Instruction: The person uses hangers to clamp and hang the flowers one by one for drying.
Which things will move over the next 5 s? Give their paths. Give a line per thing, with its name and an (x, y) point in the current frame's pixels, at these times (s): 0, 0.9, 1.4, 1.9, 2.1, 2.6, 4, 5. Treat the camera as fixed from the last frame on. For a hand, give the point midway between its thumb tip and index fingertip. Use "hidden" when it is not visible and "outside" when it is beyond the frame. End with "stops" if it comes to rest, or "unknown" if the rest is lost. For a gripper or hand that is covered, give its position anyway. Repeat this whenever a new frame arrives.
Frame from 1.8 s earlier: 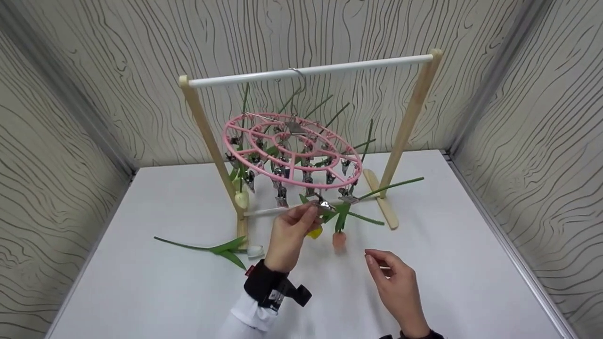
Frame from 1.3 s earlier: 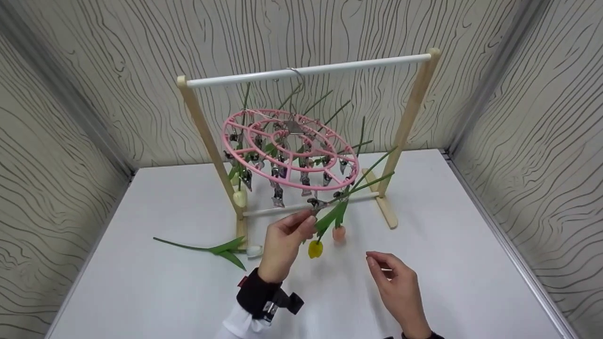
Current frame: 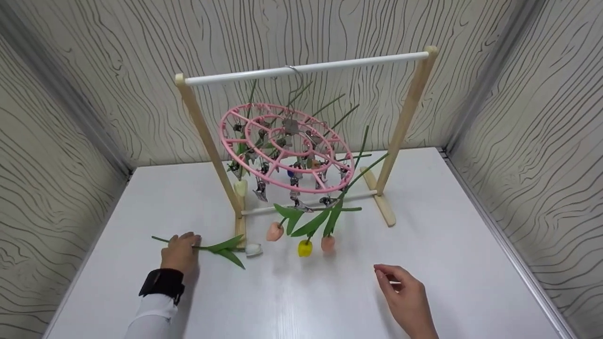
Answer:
pale blue tulip: (215, 249) (230, 269) (269, 294) (317, 293) (326, 291) (332, 284) (316, 286) (323, 285)
left hand: (206, 251) (228, 281) (268, 303) (314, 299) (324, 297) (333, 292) (270, 241) (234, 164)
right hand: (382, 276) (379, 282) (369, 284) (352, 290) (343, 293) (340, 293) (321, 293) (328, 292)

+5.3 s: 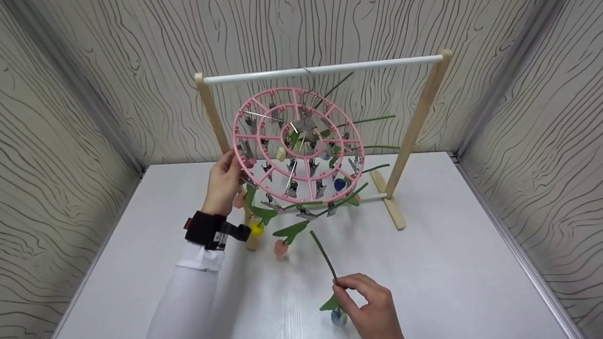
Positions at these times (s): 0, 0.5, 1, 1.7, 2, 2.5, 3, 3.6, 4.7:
pale blue tulip: (336, 284) (338, 284) (340, 286) (341, 285) (342, 286) (345, 272) (340, 237) (338, 233) (337, 230)
left hand: (248, 158) (259, 162) (267, 174) (285, 193) (306, 208) (319, 213) (327, 214) stops
right hand: (340, 293) (342, 293) (342, 293) (343, 293) (345, 291) (348, 278) (347, 236) (346, 232) (345, 229)

